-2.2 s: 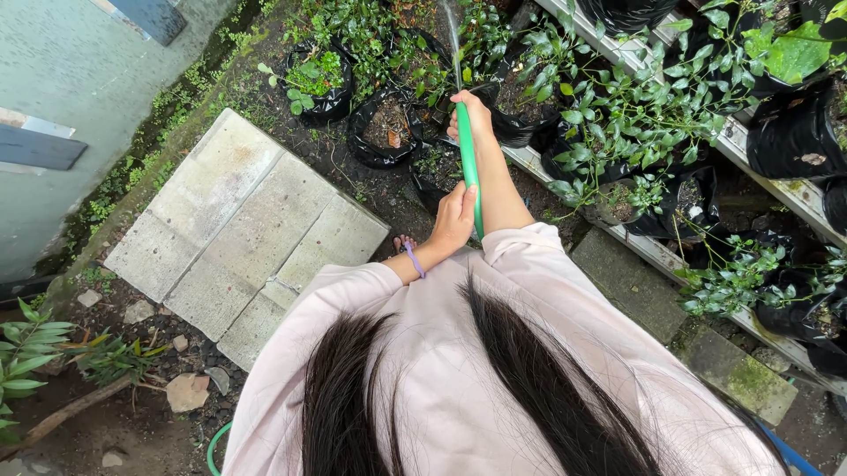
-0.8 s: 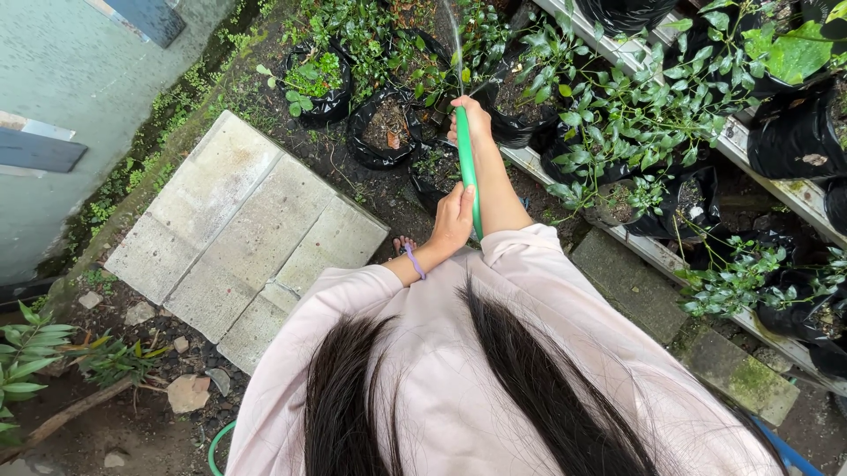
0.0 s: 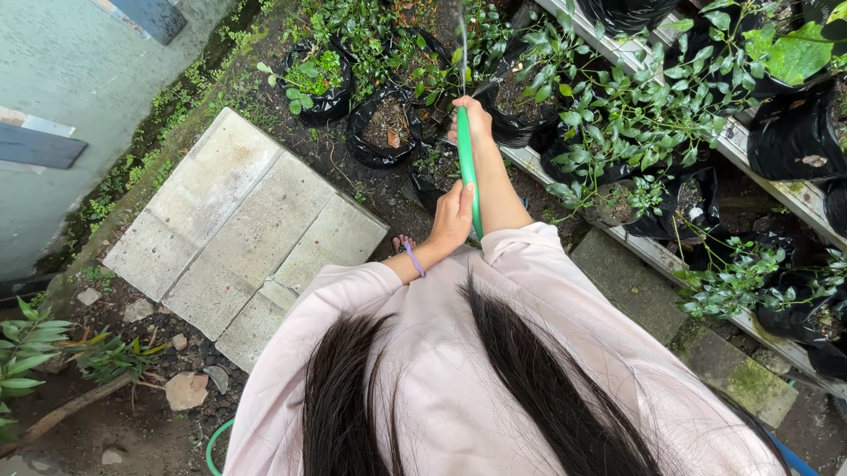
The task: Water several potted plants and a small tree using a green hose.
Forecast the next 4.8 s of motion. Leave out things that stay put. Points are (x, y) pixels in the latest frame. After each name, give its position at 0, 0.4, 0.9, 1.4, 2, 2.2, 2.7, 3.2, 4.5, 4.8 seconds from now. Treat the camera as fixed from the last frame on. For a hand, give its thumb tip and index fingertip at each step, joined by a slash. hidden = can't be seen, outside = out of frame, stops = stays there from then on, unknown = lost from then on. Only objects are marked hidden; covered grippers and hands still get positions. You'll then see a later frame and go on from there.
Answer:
right hand: (457, 99)/(458, 113) (449, 96)/(455, 112) (449, 94)/(456, 111) (452, 90)/(458, 109) (452, 89)/(457, 105) (454, 89)/(458, 100) (454, 88)/(460, 100) (457, 86)/(463, 100) (449, 92)/(447, 103) (454, 91)/(472, 82)

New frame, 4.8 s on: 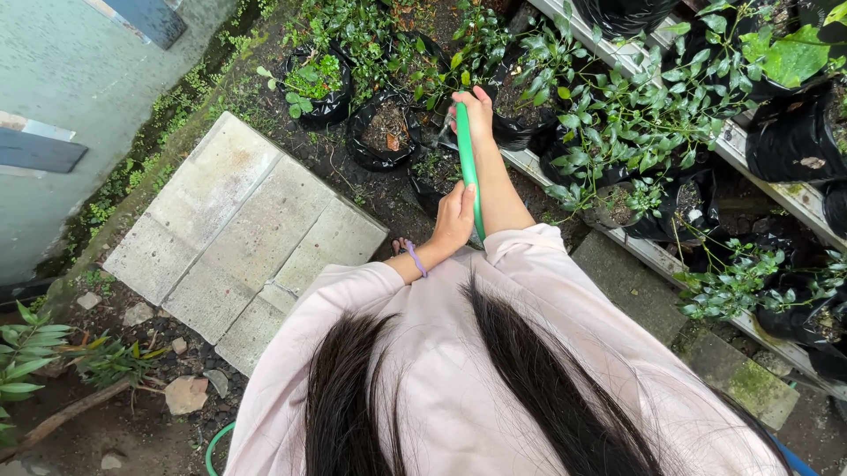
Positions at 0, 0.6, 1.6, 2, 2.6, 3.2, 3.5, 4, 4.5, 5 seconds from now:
right hand: (455, 92)/(472, 84) (452, 97)/(450, 103) (454, 93)/(453, 92) (455, 95)/(459, 104) (454, 96)/(452, 94) (457, 94)/(457, 96) (457, 95)/(458, 99) (460, 90)/(458, 89) (463, 87)/(467, 95) (463, 91)/(466, 98)

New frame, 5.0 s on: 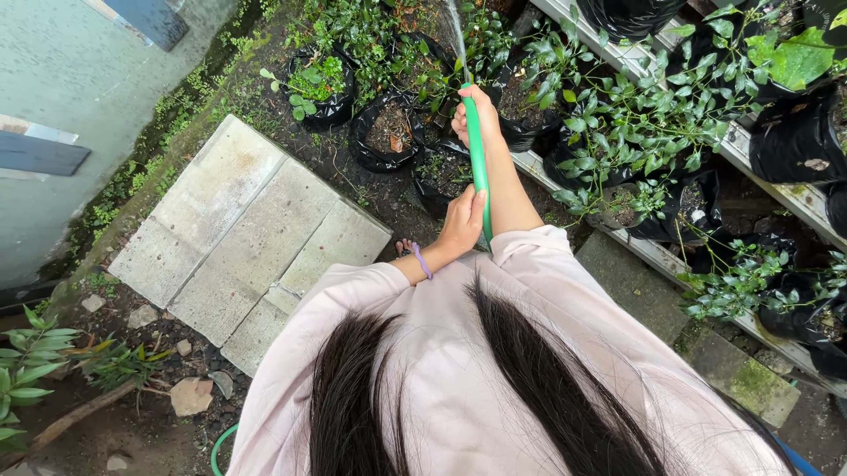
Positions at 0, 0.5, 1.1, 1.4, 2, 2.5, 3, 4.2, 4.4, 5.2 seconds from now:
right hand: (463, 88)/(466, 95) (462, 93)/(466, 100) (459, 93)/(463, 103) (455, 91)/(459, 96) (465, 86)/(468, 95) (462, 91)/(468, 104) (461, 83)/(467, 91) (455, 89)/(471, 82) (458, 87)/(476, 78) (457, 85)/(456, 81)

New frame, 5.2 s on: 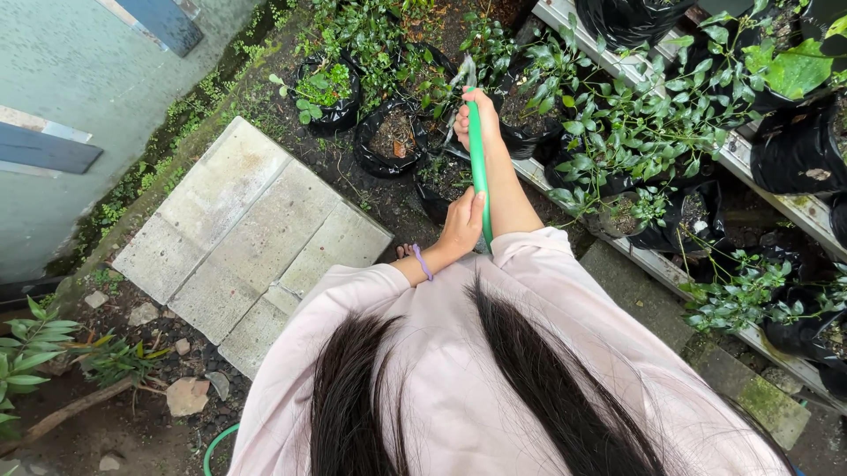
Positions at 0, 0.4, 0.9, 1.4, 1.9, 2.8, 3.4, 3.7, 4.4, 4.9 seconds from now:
green garden hose: (478, 161) (478, 162) (475, 169) (473, 170) (472, 172) (472, 170) (477, 183) (489, 207) (502, 235) (496, 217)
left hand: (482, 192)/(479, 202) (483, 194)/(482, 200) (479, 193)/(480, 199) (477, 191)/(478, 200) (476, 192)/(477, 202) (474, 192)/(476, 198) (478, 211)/(477, 218) (492, 240)/(490, 248) (505, 262)/(504, 270) (506, 262)/(505, 264)
right hand: (465, 92)/(464, 88) (462, 92)/(460, 88) (460, 103)/(464, 110) (454, 110)/(458, 117) (451, 116)/(458, 123) (458, 104)/(461, 110) (458, 114)/(464, 124) (470, 130)/(472, 136) (485, 154)/(485, 163) (475, 142)/(479, 140)

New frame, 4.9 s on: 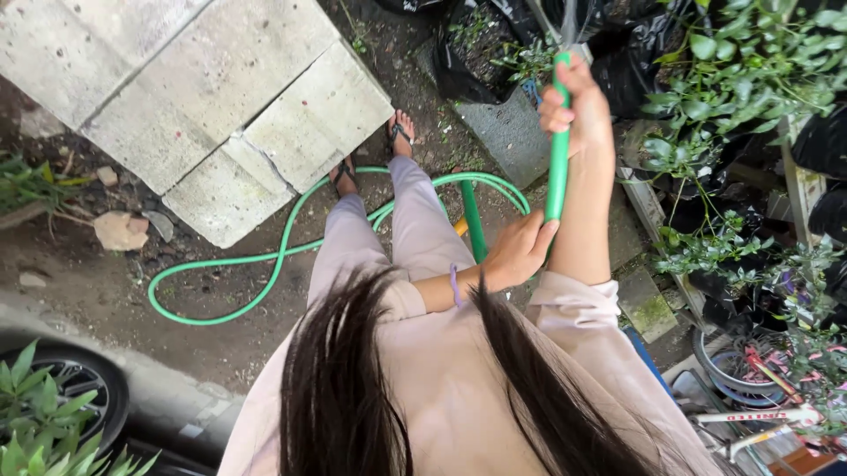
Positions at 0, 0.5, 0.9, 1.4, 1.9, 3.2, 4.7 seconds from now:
green garden hose: (559, 165) (486, 148) (468, 104) (499, 73) (527, 49) (554, 61) outside
left hand: (555, 222)/(549, 222) (497, 207)/(495, 208) (473, 166)/(466, 178) (483, 147)/(481, 150) (502, 135)/(517, 128) (516, 125)/(523, 124) outside
right hand: (564, 60)/(569, 58) (458, 46)/(463, 42) outside outside outside outside unknown

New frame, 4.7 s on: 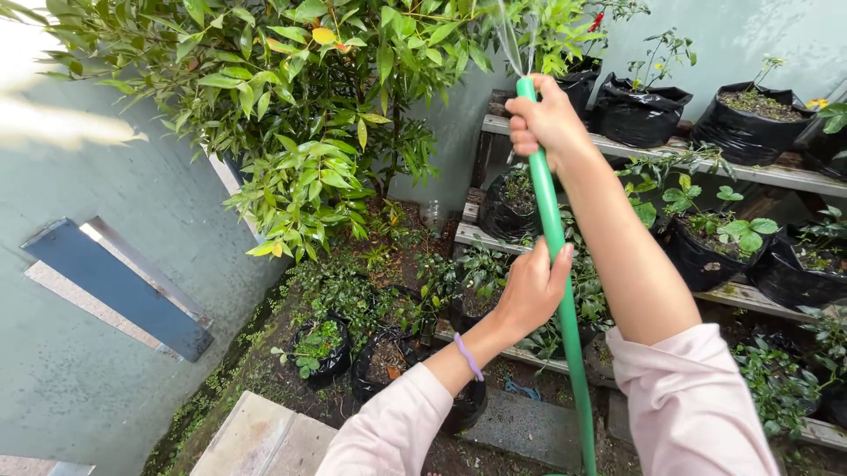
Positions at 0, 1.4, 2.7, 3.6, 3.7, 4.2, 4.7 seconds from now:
green garden hose: (551, 218) (545, 227) (473, 223) (385, 273) (372, 279) (342, 313) (322, 328)
left hand: (569, 249)/(559, 255) (563, 259)/(553, 266) (492, 254)/(490, 261) (399, 289)/(412, 304) (384, 295)/(398, 308) (341, 325)/(361, 340) (325, 342)/(344, 358)
right hand: (507, 105)/(517, 82) (495, 127)/(504, 92) (419, 100)/(424, 60) (307, 185)/(304, 157) (293, 196)/(292, 170) (286, 238)/(290, 225) (255, 249)/(260, 226)

